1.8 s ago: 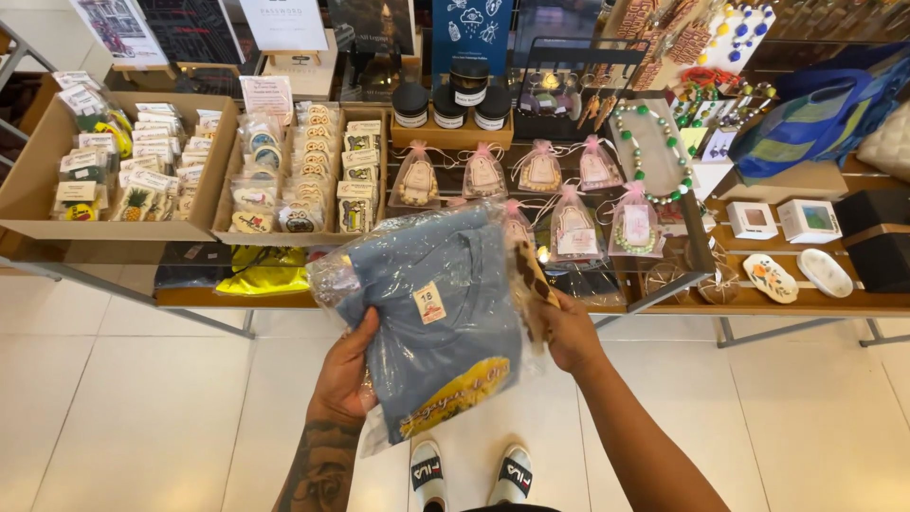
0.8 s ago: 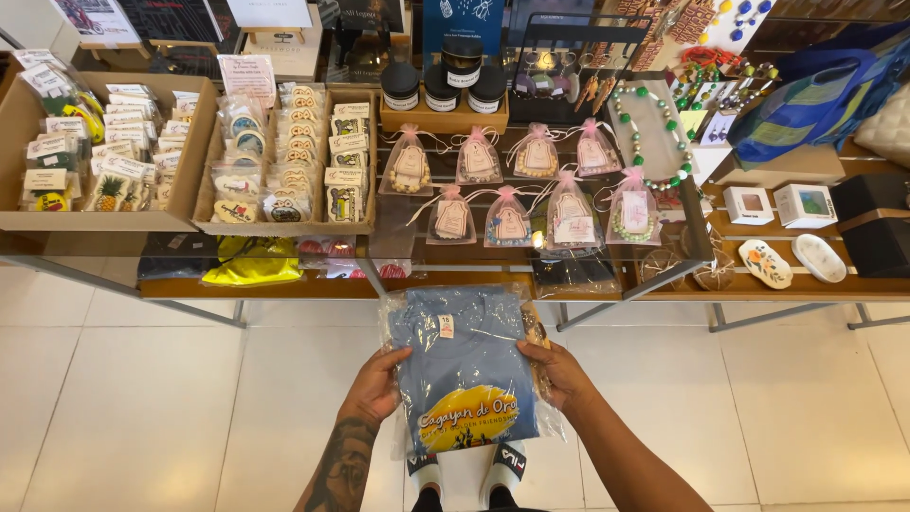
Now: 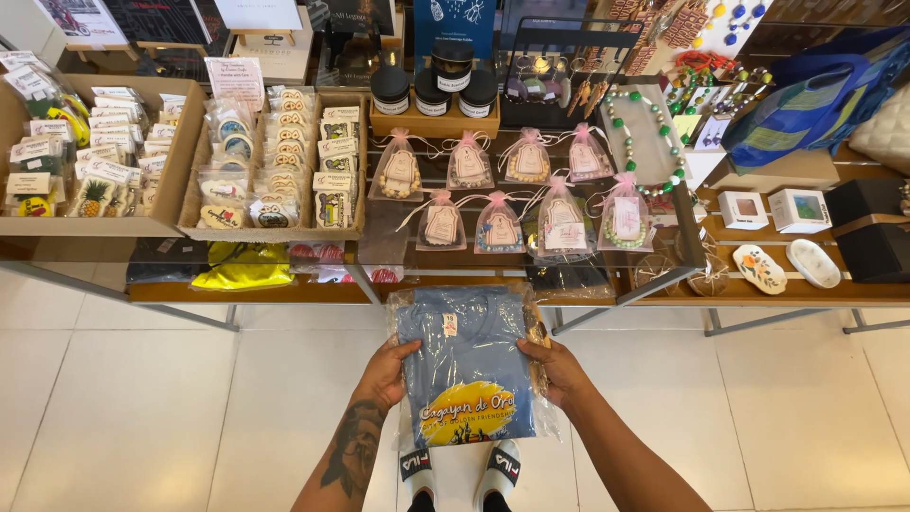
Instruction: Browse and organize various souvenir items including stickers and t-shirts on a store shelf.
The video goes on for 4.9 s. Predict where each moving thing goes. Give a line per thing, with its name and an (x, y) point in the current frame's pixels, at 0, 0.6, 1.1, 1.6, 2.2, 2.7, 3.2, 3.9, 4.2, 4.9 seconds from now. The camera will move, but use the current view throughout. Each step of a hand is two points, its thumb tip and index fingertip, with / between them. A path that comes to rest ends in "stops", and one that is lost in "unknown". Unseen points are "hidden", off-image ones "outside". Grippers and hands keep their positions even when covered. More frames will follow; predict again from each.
blue printed T-shirt in plastic bag: (469, 364) (473, 340) (472, 325) (462, 315) (469, 281) (456, 274) (462, 269) (476, 274) (485, 285) (485, 285)
black printed T-shirt in plastic bag: (569, 272) (569, 272) (569, 272) (569, 272) (569, 272) (569, 272) (569, 272) (569, 272) (569, 272) (563, 295)
tan cloth with brown spots: (537, 338) (539, 324) (537, 310) (521, 291) (518, 260) (499, 271) (478, 282) (523, 314) (563, 349) (548, 351)
left hand: (418, 341)/(421, 332) (426, 327)/(429, 319) (428, 316)/(429, 308) (429, 293)/(428, 281) (436, 259)/(428, 246) (434, 255)/(426, 238) (440, 265)/(436, 245) (467, 296)/(466, 275) (523, 308)/(518, 303) (527, 338)/(526, 337)
right hand: (521, 342)/(517, 339) (523, 327)/(519, 326) (522, 312)/(519, 311) (507, 294)/(509, 289) (504, 261)/(506, 256) (493, 272)/(486, 255) (496, 298)/(488, 276) (523, 327)/(525, 317) (566, 349)/(558, 348) (569, 332)/(548, 337)

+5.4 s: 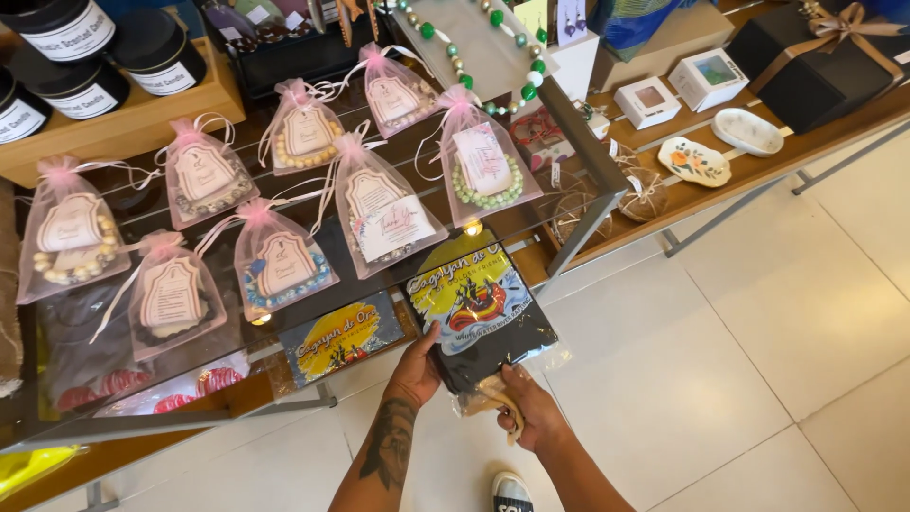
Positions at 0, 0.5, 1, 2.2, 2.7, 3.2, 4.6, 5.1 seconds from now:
black printed T-shirt in plastic bag: (476, 303) (481, 314) (472, 364) outside (167, 497) outside (478, 317) (457, 259)
tan cloth with brown spots: (499, 402) (530, 428) (469, 382) (382, 384) outside (409, 453) hidden (549, 310)
left hand: (434, 324)/(451, 320) (454, 332)/(458, 323) (462, 387)/(462, 368) outside outside outside (429, 324)/(426, 299) (421, 257)/(409, 237)
right hand: (505, 365)/(499, 372) (531, 413)/(526, 406) (514, 435)/(482, 403) outside/(356, 473) outside outside (538, 274)/(525, 283) (551, 319)/(552, 306)

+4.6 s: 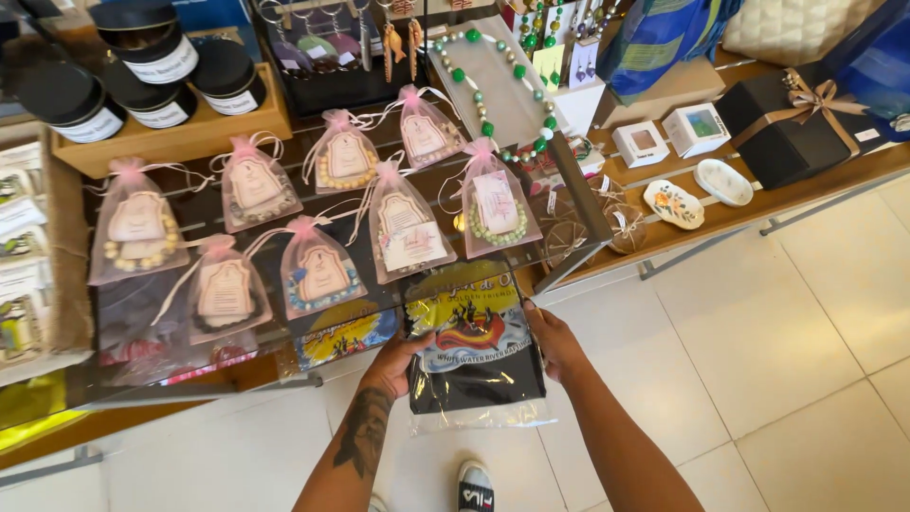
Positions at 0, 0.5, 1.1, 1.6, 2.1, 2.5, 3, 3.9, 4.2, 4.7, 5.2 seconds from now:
black printed T-shirt in plastic bag: (471, 333) (457, 278) (486, 274) (464, 287) stops
tan cloth with brown spots: hidden (529, 333) (491, 343) (520, 300) (506, 280) (397, 311) (329, 363) (453, 318) (395, 347) (335, 380) (259, 407)
left hand: (434, 335)/(432, 314) (430, 275)/(420, 254) (465, 316)/(450, 279) (474, 340)/(456, 304) (426, 345)/(399, 312) (362, 366)/(337, 341) (327, 397)/(310, 372) (368, 385)/(359, 351) (374, 388)/(362, 351) (322, 370)/(353, 358) (239, 411)/(276, 396)
right hand: (525, 307)/(513, 311) (530, 341)/(532, 330) (499, 331)/(502, 321) (526, 319)/(520, 308) (508, 310)/(490, 301) (405, 327)/(396, 317) (368, 390)/(338, 378) (485, 344)/(456, 324) (433, 369)/(405, 357) (365, 411)/(343, 390) (292, 460)/(263, 425)

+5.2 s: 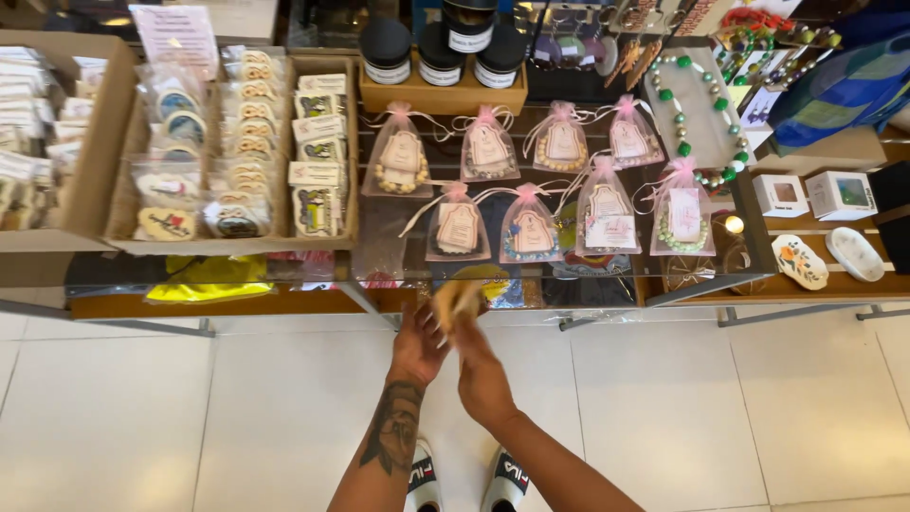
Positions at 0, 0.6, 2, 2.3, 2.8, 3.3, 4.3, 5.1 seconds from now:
white T-shirt with red heart in plastic bag: hidden (298, 261) (298, 261) (298, 261) (298, 261) (292, 277) (314, 310) (233, 354)
tan cloth with brown spots: (455, 304) (434, 356) (318, 295) (331, 290) (337, 288) (334, 327) (354, 331) (283, 368)
left hand: (408, 304)/(434, 302) (407, 337)/(422, 336) (291, 310)/(296, 301) (278, 307)/(271, 289) (282, 304)/(280, 290) (282, 299)/(290, 306) (274, 325)/(298, 335) (220, 366)/(239, 363)
right hand: (469, 354)/(457, 319) (442, 370)/(430, 349) (312, 298)/(318, 283) (325, 283)/(333, 269) (334, 280)/(337, 274) (332, 331)/(338, 324) (352, 330)/(354, 320) (277, 381)/(289, 369)

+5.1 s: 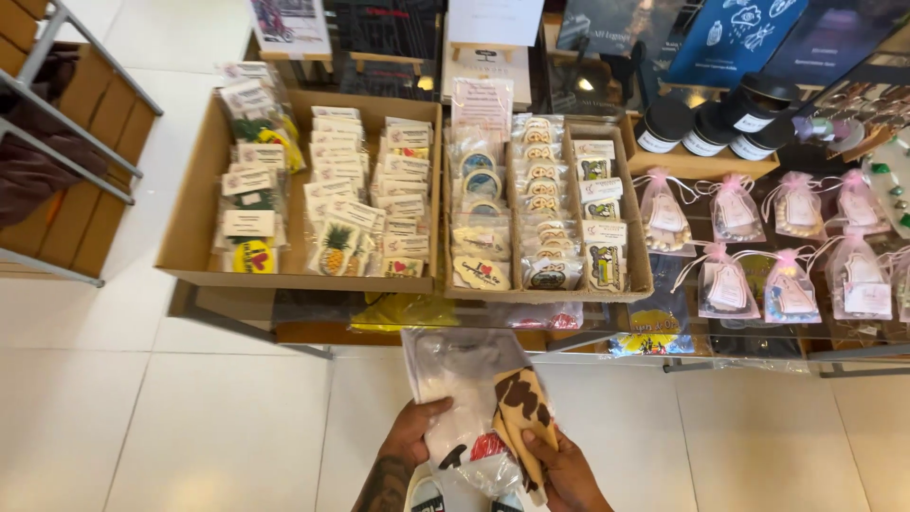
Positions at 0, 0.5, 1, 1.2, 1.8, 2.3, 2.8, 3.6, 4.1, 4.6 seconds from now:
white T-shirt with red heart in plastic bag: (466, 398) (309, 425) (312, 390) (390, 302) (545, 189) (547, 166) (562, 172) (596, 153) (575, 152) (630, 87)
tan cloth with brown spots: (525, 417) (413, 438) (465, 443) (535, 369) (614, 170) (593, 182) (651, 101) (741, 48) (650, 125) (674, 136)
right hand: (529, 431)/(524, 417) (420, 452)/(408, 429) (495, 448)/(455, 425) (576, 371)/(540, 352) (643, 184)/(618, 166) (628, 199)/(617, 171) (684, 131)/(686, 95) (774, 88)/(779, 41) (683, 142)/(677, 115) (719, 165)/(721, 130)

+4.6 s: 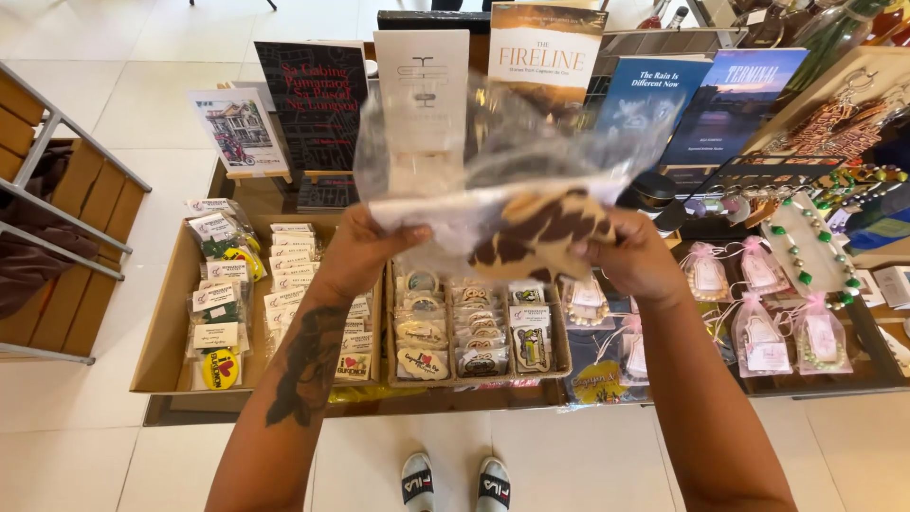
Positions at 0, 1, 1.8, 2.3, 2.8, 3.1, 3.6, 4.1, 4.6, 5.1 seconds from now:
white T-shirt with red heart in plastic bag: (491, 213) (473, 379) (472, 375) (473, 322) (487, 293) (474, 334) (473, 339) (478, 337) (471, 341) (468, 341)
tan cloth with brown spots: (540, 236) (536, 484) (546, 438) (573, 307) (627, 188) (550, 246) (490, 315) (451, 308) (544, 284) (559, 374)
left hand: (422, 238)/(427, 218) (396, 438)/(408, 426) (413, 452)/(432, 416) (434, 360)/(435, 315) (434, 250)/(439, 231) (428, 275)/(434, 278) (428, 278)/(432, 288) (423, 284)/(433, 290) (417, 280)/(425, 289) (423, 316)/(420, 302)
right hand: (578, 252)/(570, 230) (565, 495)/(552, 470) (572, 431)/(552, 426) (606, 309)/(587, 301) (652, 200)/(628, 171) (564, 245)/(561, 234) (514, 352)/(477, 336) (473, 359)/(435, 328) (559, 318)/(550, 300) (567, 326)/(555, 321)

